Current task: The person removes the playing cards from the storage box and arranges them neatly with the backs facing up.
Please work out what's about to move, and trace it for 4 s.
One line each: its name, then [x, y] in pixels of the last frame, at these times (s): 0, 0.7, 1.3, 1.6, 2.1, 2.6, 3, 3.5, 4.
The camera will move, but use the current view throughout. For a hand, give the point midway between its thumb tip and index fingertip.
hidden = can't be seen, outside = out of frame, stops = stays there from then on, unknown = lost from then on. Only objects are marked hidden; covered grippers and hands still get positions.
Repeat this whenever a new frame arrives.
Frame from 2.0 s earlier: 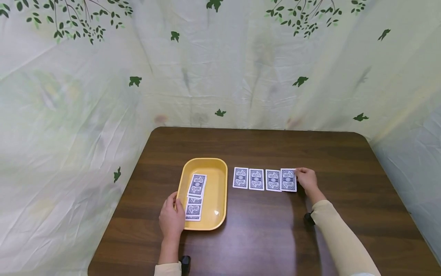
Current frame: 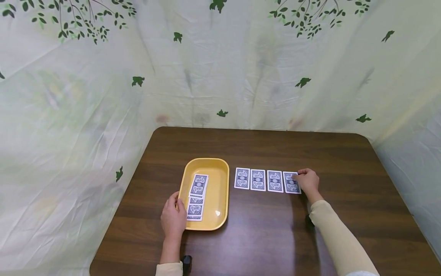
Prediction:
right hand: [289, 174] [274, 163] [245, 165] [232, 166] [210, 171] [200, 177] [199, 178] [199, 182] [200, 182]

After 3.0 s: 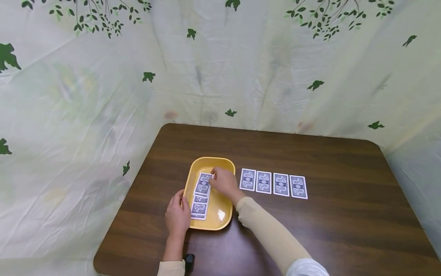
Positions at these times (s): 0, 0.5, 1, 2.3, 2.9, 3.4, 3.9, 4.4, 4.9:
blue-backed playing card: [204, 184] [204, 184] [207, 184] [207, 178] [221, 173] [241, 170] [260, 171] [278, 173] [301, 178]
right hand: [205, 177] [204, 181] [206, 181] [209, 170] [224, 163] [244, 159] [262, 159] [278, 161] [301, 166]

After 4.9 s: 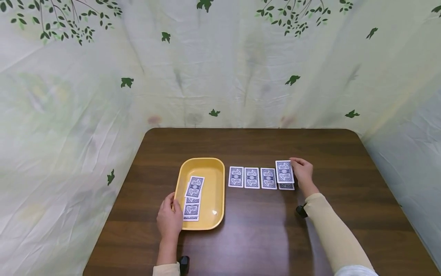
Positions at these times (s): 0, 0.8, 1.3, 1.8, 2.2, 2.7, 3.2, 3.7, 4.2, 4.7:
blue-backed playing card: [285, 172] [301, 177] stops
right hand: [284, 160] [300, 167] [300, 167] [299, 170] [299, 171] [299, 171] [287, 162] [258, 157] [220, 159] [193, 176]

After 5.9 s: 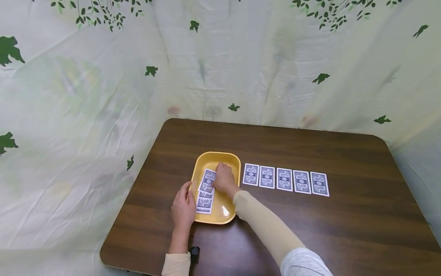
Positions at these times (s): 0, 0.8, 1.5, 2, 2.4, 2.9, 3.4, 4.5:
blue-backed playing card: [208, 181] [210, 172] [233, 164] [252, 164] [268, 165] [287, 169] [309, 177] [342, 186]
right hand: [208, 177] [209, 163] [232, 153] [252, 153] [268, 154] [286, 156] [310, 165] [339, 173]

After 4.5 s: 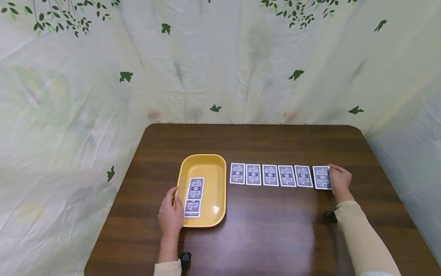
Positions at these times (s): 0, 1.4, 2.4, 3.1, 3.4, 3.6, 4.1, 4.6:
right hand: [320, 166] [321, 168] [316, 161] [258, 150] [226, 153] [211, 158] [194, 173] [191, 182]

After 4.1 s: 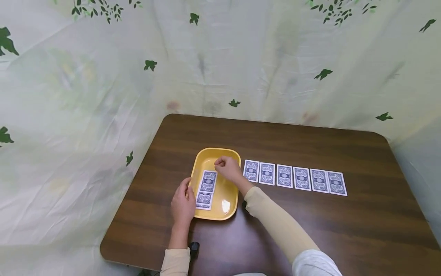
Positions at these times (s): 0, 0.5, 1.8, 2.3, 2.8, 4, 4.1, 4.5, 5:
blue-backed playing card: [208, 182] [208, 182] [209, 180] [217, 182] [235, 185] [247, 197] stops
right hand: [210, 167] [206, 176] [207, 170] [215, 168] [236, 170] [249, 186] stops

